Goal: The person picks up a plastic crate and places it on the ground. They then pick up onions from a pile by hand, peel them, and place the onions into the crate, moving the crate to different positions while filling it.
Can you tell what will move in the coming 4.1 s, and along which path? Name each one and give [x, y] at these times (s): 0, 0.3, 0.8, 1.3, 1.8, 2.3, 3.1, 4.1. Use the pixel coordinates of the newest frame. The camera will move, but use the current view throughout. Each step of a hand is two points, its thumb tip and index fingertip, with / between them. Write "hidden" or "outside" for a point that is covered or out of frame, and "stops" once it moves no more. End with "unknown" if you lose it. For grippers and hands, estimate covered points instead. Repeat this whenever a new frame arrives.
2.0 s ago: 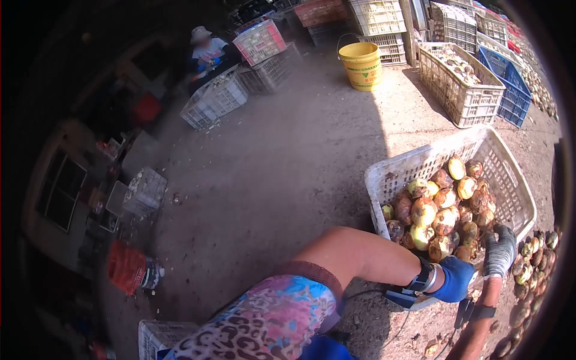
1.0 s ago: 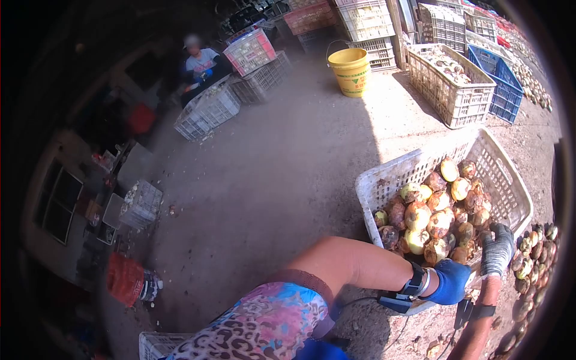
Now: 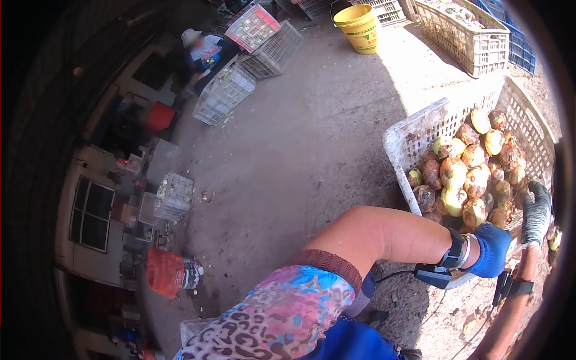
white plastic crate: [470, 168] [470, 168] [469, 168] [473, 180] [516, 240] [510, 226] [506, 229] [501, 234]
left hand: [487, 264]/[486, 261] [492, 263]/[491, 256] [486, 264]/[487, 257] [496, 265]/[497, 245] [495, 261]/[501, 254] [487, 237]/[489, 229] [488, 238]/[486, 233] [490, 256]/[499, 246]
right hand: [530, 196]/[535, 184] [530, 196]/[536, 184] [530, 195]/[536, 184] [534, 241]/[547, 225] outside unknown

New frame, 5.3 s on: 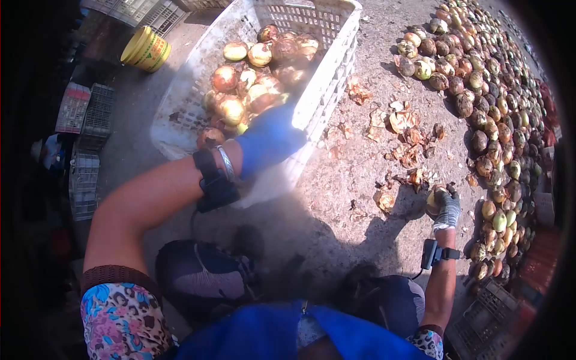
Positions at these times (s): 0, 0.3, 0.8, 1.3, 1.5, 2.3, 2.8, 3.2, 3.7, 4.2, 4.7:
white plastic crate: [261, 94] [305, 107] [322, 97] [312, 100] [311, 92] [275, 89] [306, 98] [292, 87] [275, 84] [303, 87] [314, 95]
mottled pale brown onion: [436, 200] [433, 108] hidden hidden hidden hidden hidden hidden hidden hidden hidden
green onion with patchy brown skin: [478, 252] [478, 252] [476, 249] [477, 119] [325, 71] hidden hidden hidden hidden hidden hidden
golden onion: [489, 209] [489, 209] [489, 209] [489, 209] [487, 212] [480, 224] hidden hidden hidden hidden hidden
smooth pale green onion: [500, 220] [500, 220] [500, 220] [500, 220] [500, 220] [492, 183] [464, 114] hidden hidden hidden hidden
yellow-orange onion: hidden hidden hidden hidden hidden hidden [516, 229] [480, 219] [333, 3] hidden hidden
copper brown onion: hidden [502, 238] [502, 238] [502, 238] [502, 238] [502, 238] [502, 238] [494, 239] [487, 239] [481, 240] [540, 173]
left hand: [301, 133]/[297, 120] [298, 134]/[309, 124] [293, 133]/[300, 126] [289, 136]/[303, 121] [279, 135]/[291, 121] [288, 136]/[294, 113] [283, 135]/[297, 120] [292, 136]/[297, 118] [289, 138]/[293, 115] [281, 138]/[297, 115] [282, 133]/[292, 126]
right hand: [436, 191]/[443, 181] [422, 120]/[433, 75] [479, 242]/[486, 247] [483, 145]/[483, 119] [490, 173]/[502, 168] [477, 229]/[484, 218] [484, 165]/[494, 134] [474, 216]/[487, 209] [499, 123]/[505, 107] [478, 237]/[486, 235] [484, 147]/[495, 122]

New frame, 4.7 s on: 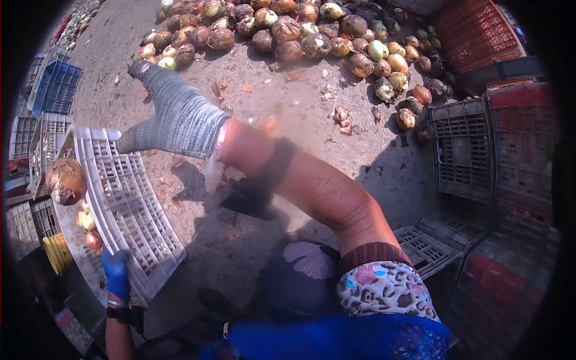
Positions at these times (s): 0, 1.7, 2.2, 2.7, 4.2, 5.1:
white plastic crate: [110, 214] [99, 233] [108, 232] [107, 224] [104, 217] [98, 224]
cream and brown onion: [406, 118] [404, 113] [385, 135] [79, 254] hidden hidden
dark brown onion: [259, 43] [259, 43] [259, 43] [259, 43] [259, 43] [274, 66]
right hand: [142, 134]/[158, 70] [397, 123]/[397, 114] [381, 116]/[378, 113] [95, 222]/[85, 187] [210, 103]/[222, 78] [270, 61]/[263, 58]

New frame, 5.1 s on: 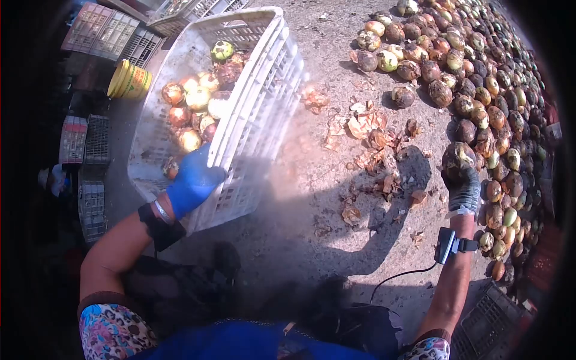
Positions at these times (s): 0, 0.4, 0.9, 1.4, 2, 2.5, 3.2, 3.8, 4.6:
white plastic crate: [216, 117] [239, 116] [243, 114] [233, 119] [233, 118] [226, 117] [239, 108] [239, 101] [233, 101]
dark brown onion: [459, 160] [217, 113] hidden hidden hidden hidden hidden hidden hidden
flaky brown and green onion: [474, 161] [474, 161] [471, 151] [453, 174] [233, 68] hidden hidden hidden hidden
large brown onion: hidden hidden [442, 94] [442, 94] [415, 85] [379, 75] hidden hidden hidden
purple-brown onion: hidden hidden [459, 132] [459, 132] [459, 132] [459, 132] [447, 137] [175, 97] [157, 121]
rough tan onion: [403, 95] [403, 95] [403, 95] [403, 95] [403, 95] [403, 95] [403, 95] [403, 95] [364, 35]
right hand: [462, 157]/[458, 146] [434, 115]/[460, 101] [469, 145]/[481, 146] [443, 190]/[455, 178] [433, 113]/[454, 96] [387, 75]/[393, 48] [451, 131]/[462, 127] [434, 87]/[449, 76] [414, 61]/[414, 48]

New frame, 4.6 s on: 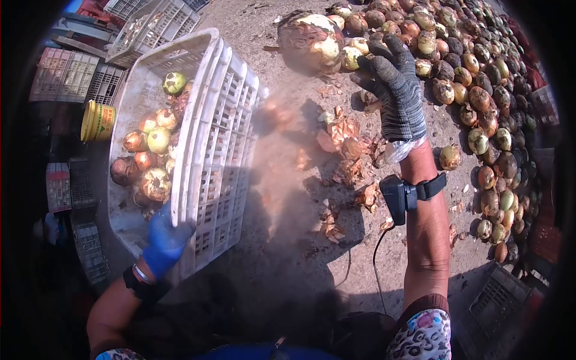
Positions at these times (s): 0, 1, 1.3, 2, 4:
white plastic crate: [184, 148] [194, 156] [197, 159] [202, 157] [163, 174]
pale yellow onion: [450, 157] [448, 154] [419, 106] hidden hidden
brown and gold onion: hidden [492, 204] [492, 204] [492, 204] [459, 223]
light green onion: [506, 200] [506, 200] [506, 200] [506, 200] [456, 247]
right hand: [378, 64]/[376, 46] [436, 152]/[449, 143] [394, 105]/[398, 71] [472, 140]/[477, 132] [454, 233]/[465, 214]

